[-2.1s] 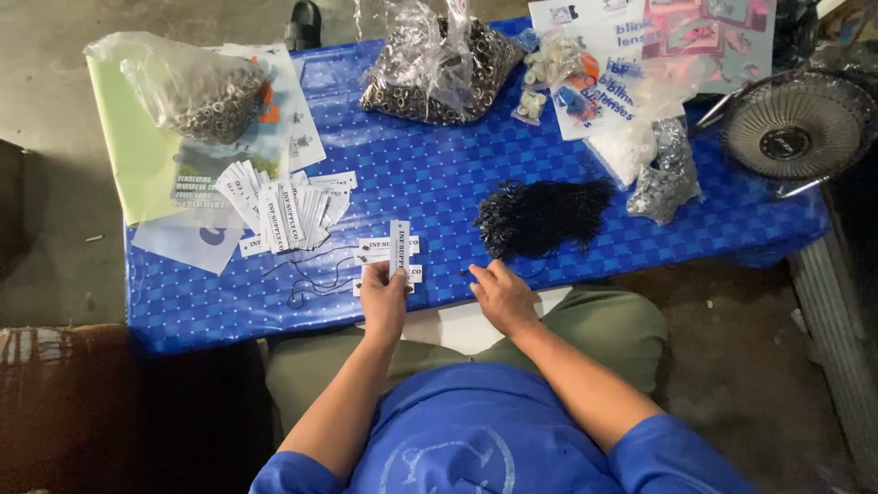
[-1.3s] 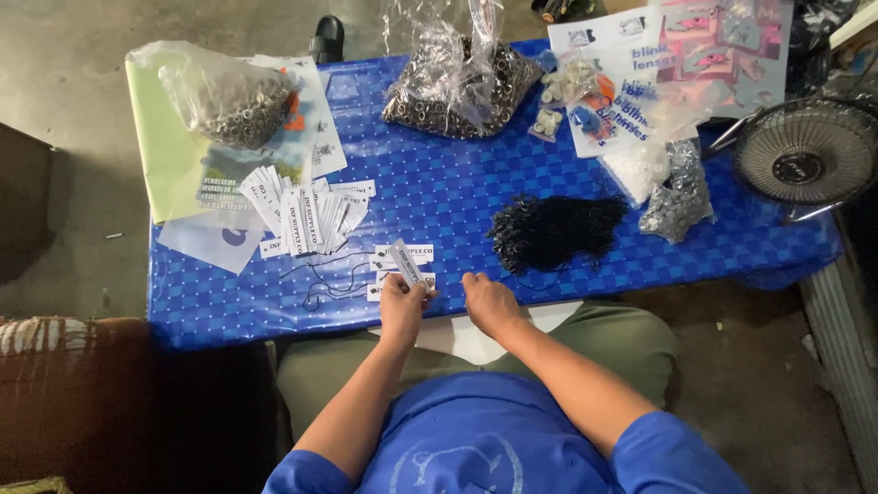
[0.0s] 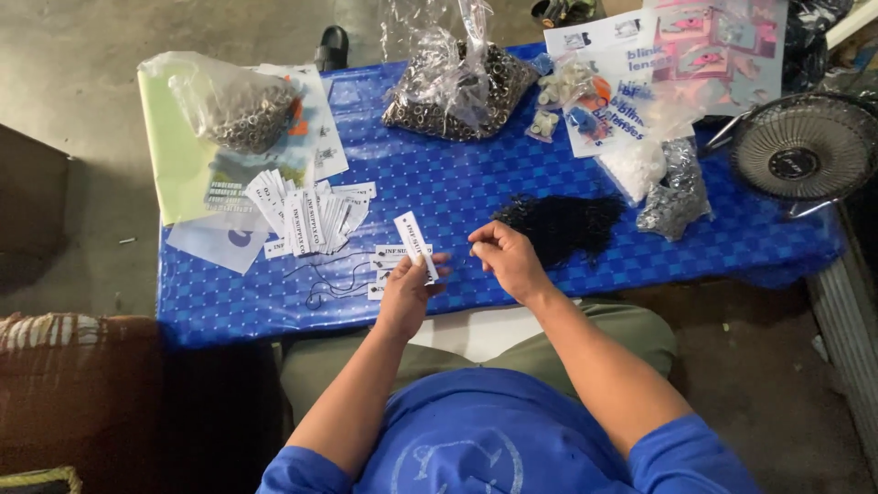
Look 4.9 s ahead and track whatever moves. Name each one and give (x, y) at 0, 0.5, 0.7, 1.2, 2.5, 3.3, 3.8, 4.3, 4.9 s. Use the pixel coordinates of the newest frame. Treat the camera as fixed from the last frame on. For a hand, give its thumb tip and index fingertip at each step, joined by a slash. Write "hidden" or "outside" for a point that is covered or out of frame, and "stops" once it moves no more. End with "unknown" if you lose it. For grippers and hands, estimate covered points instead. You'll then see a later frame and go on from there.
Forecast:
white printed hang tag: (416, 247) (420, 251) (426, 253) (401, 249) (419, 243) (425, 263) (446, 276) stops
thin black string: (464, 255) (471, 256) (457, 263) (463, 276) (444, 262) (456, 274) (459, 271) (469, 264) (470, 266)
left hand: (422, 256)/(434, 254) (424, 259)/(436, 257) (431, 259)/(445, 256) (407, 259)/(415, 261) (431, 255)/(440, 261) (435, 278)/(435, 285) (446, 303)/(444, 280) (456, 297)/(457, 266) (445, 294)/(449, 261)
right hand: (477, 248)/(469, 240) (490, 247)/(485, 241) (470, 265)/(465, 259) (489, 279)/(485, 274) (452, 259)/(427, 267) (463, 273)/(462, 279) (467, 275)/(459, 268) (468, 268)/(468, 272) (476, 264)/(477, 272)

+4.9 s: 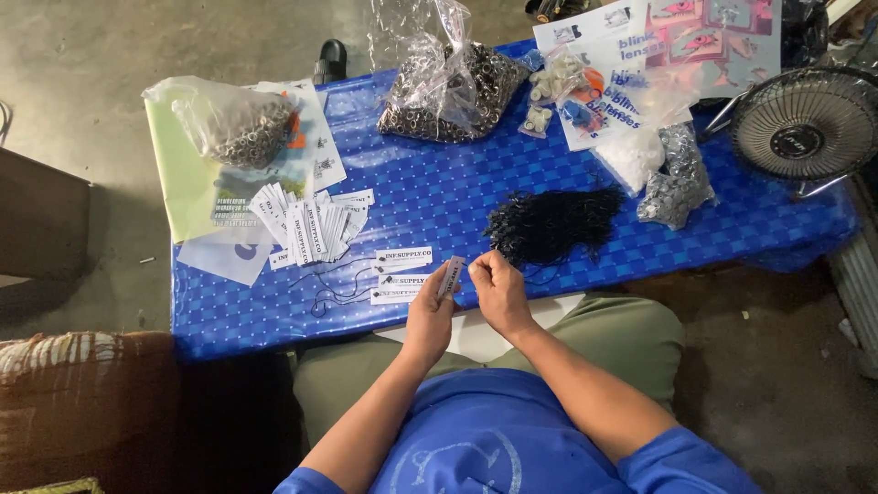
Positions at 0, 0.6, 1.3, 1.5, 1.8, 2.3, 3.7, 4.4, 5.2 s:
white printed hang tag: (450, 280) (465, 299) (458, 299) (458, 303) (455, 303) (462, 296) (403, 273) stops
large pile of white tags: (311, 225) (311, 225) (311, 225) (311, 225) (311, 225) (311, 225) (311, 225) (320, 219) (349, 213)
thin black string: (468, 266) (464, 272) (454, 281) (451, 283) (445, 288) (409, 290) hidden hidden hidden
left hand: (445, 296)/(447, 263) (454, 290)/(464, 275) (449, 291)/(451, 282) (446, 291)/(448, 293) (438, 289)/(440, 295) (365, 284)/(368, 287) (312, 270)/(284, 260) (343, 237)/(301, 215) (373, 229)/(330, 211)
right hand: (474, 264)/(476, 272) (471, 270)/(471, 276) (459, 280)/(457, 289) (458, 283)/(455, 292) (444, 304)/(447, 289) (459, 308)/(456, 283) (466, 296)/(468, 284) stops

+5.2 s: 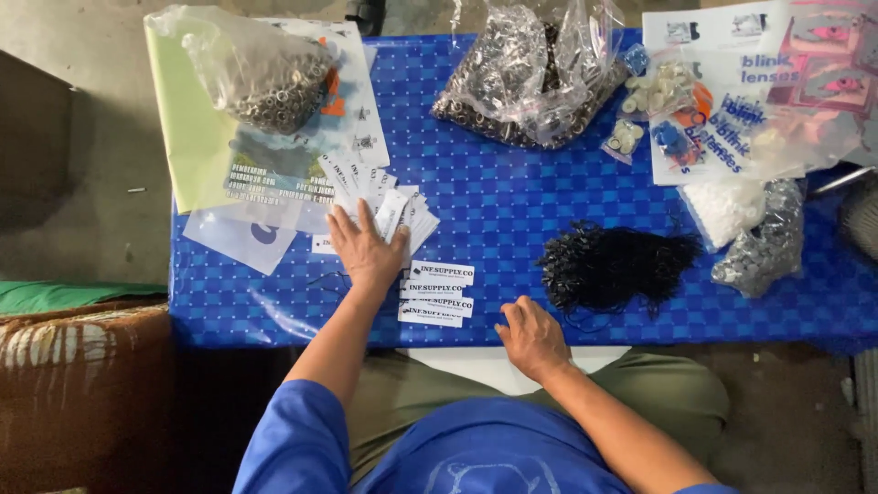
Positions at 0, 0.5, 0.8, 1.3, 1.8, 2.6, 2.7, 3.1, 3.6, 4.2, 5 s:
large pile of white tags: (380, 206) (413, 201) (419, 190) (454, 183) (454, 183) (454, 183) (454, 183) (454, 183) (453, 181) (476, 213) (473, 220)
small pile of white tags with strings: (438, 294) (438, 294) (438, 294) (440, 295) (440, 302) (417, 302) (419, 301) (430, 302) (406, 304) stops
left hand: (406, 230)/(359, 200) (401, 224)/(354, 193) (435, 216)/(400, 190) (471, 279)/(480, 262) (431, 304)/(405, 263) (350, 298)/(340, 278) (379, 309)/(361, 278) (447, 320)/(426, 278) (457, 233)/(438, 194) (495, 216)/(468, 185) (454, 288)/(444, 278)
right hand: (500, 326)/(505, 316) (503, 325)/(508, 316) (503, 326)/(507, 315) (496, 322)/(502, 307) (499, 327)/(498, 301) (460, 316)/(443, 303) (458, 317)/(442, 300) (489, 331)/(483, 303) (499, 324)/(493, 300) (503, 321)/(496, 299) (494, 326)/(504, 295)

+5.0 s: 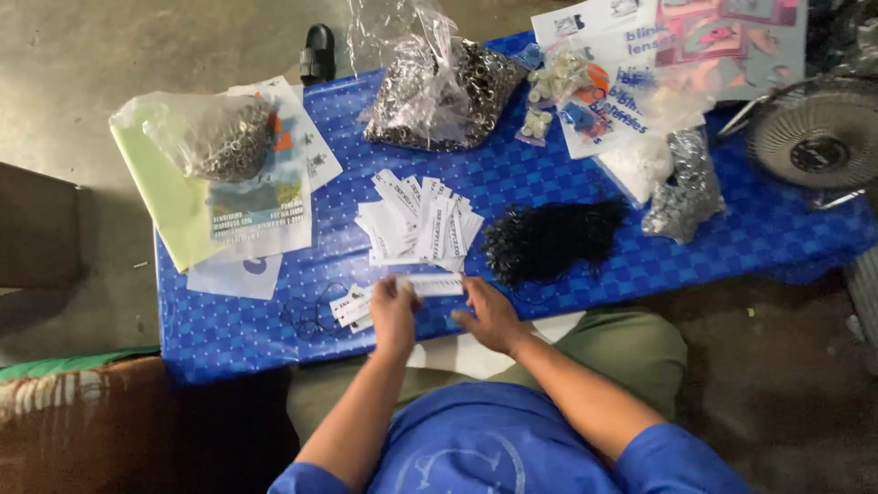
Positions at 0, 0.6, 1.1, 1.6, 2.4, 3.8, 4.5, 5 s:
white printed hang tag: (429, 285) (454, 317) (450, 321) (447, 323) (449, 324) (446, 322) (450, 336) (445, 334)
thin black string: hidden hidden hidden (510, 287) (515, 293) (515, 293) (457, 334) (451, 331)
left hand: (409, 286)/(402, 280) (445, 334)/(439, 323) (443, 333)/(439, 322) (442, 337)/(441, 318) (442, 337)/(440, 317) (439, 337)/(439, 316) (450, 331)/(449, 335) (446, 325)/(447, 328)
right hand: (451, 314)/(457, 284) (492, 304)/(494, 294) (513, 302)/(511, 282) (507, 305)/(508, 301) (523, 295)/(517, 292) (517, 296)/(521, 299) (459, 343)/(449, 328) (445, 359)/(440, 332)

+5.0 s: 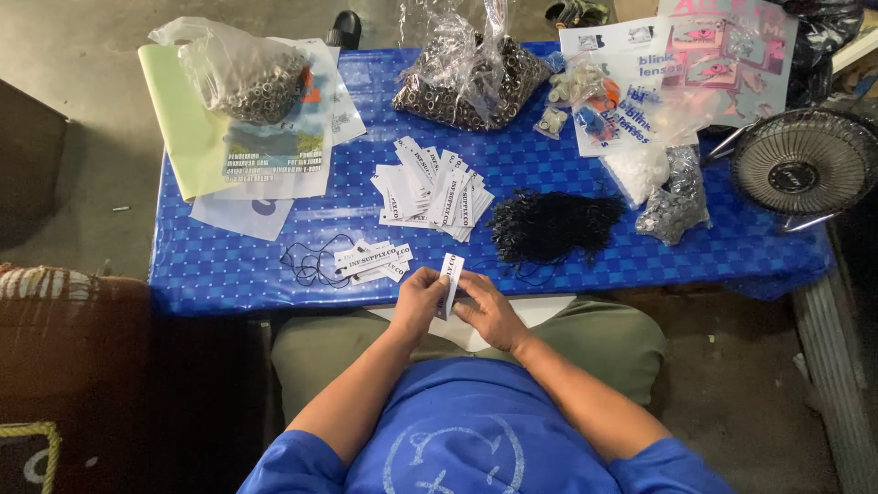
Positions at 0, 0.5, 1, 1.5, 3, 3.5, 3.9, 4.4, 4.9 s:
white printed hang tag: (449, 285) (446, 282) (442, 287) (434, 288) (416, 264) (433, 262) (456, 283) (465, 293) (473, 252)
thin black string: (454, 284) (454, 284) (473, 273) (491, 267) (447, 282) (464, 273) (464, 275) (451, 282) (433, 277)
left hand: (450, 279)/(449, 284) (444, 277)/(444, 281) (443, 281)/(442, 285) (435, 282)/(437, 287) (417, 257)/(405, 254) (438, 266)/(439, 262) (449, 278)/(458, 283) (455, 289)/(455, 290) (397, 267)/(403, 271)
right hand: (447, 306)/(444, 282) (449, 311)/(447, 282) (507, 264)/(502, 240) (547, 248)/(547, 242) (451, 289)/(447, 280) (460, 280)/(464, 267) (465, 280)/(466, 268) (457, 296)/(457, 279) (471, 277)/(471, 278)

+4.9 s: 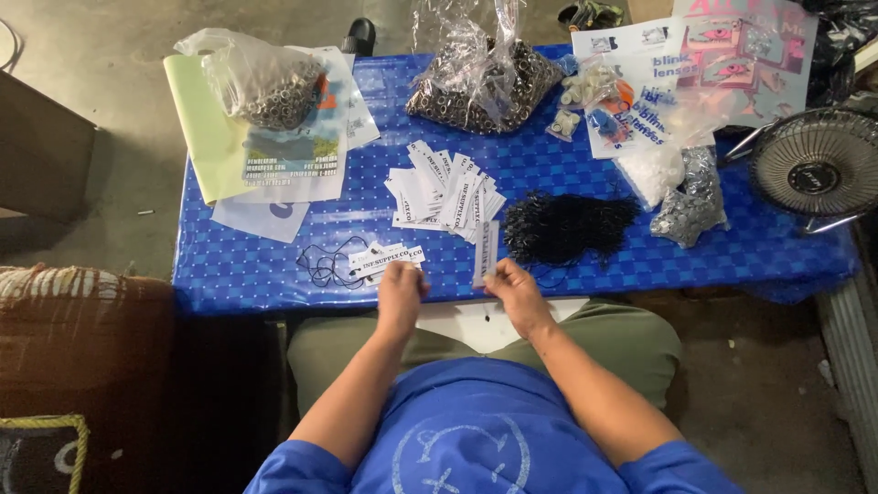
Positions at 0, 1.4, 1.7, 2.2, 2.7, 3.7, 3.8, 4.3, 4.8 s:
white printed hang tag: (486, 254) (437, 251) (391, 236) (376, 235) stops
white printed hang tag: hidden hidden hidden hidden hidden (447, 191) (446, 193) (442, 182) (443, 238)
thin black string: (446, 279) (361, 258) (328, 239) (323, 243) (323, 243) hidden hidden hidden hidden
left hand: (410, 268)/(416, 272) (297, 248)/(296, 250) (275, 236)/(274, 237) (264, 255)/(234, 262) (434, 261)/(426, 234) (450, 212)/(441, 219) (447, 209)/(438, 217) (440, 204)/(442, 203) (448, 251)/(441, 241)
right hand: (483, 278)/(484, 279) (436, 283)/(433, 256) (422, 290)/(414, 259) (540, 278)/(538, 270) (529, 283)/(529, 271) (543, 280)/(542, 280) (543, 280)/(543, 279) (541, 283)/(542, 281) (535, 282)/(533, 280)

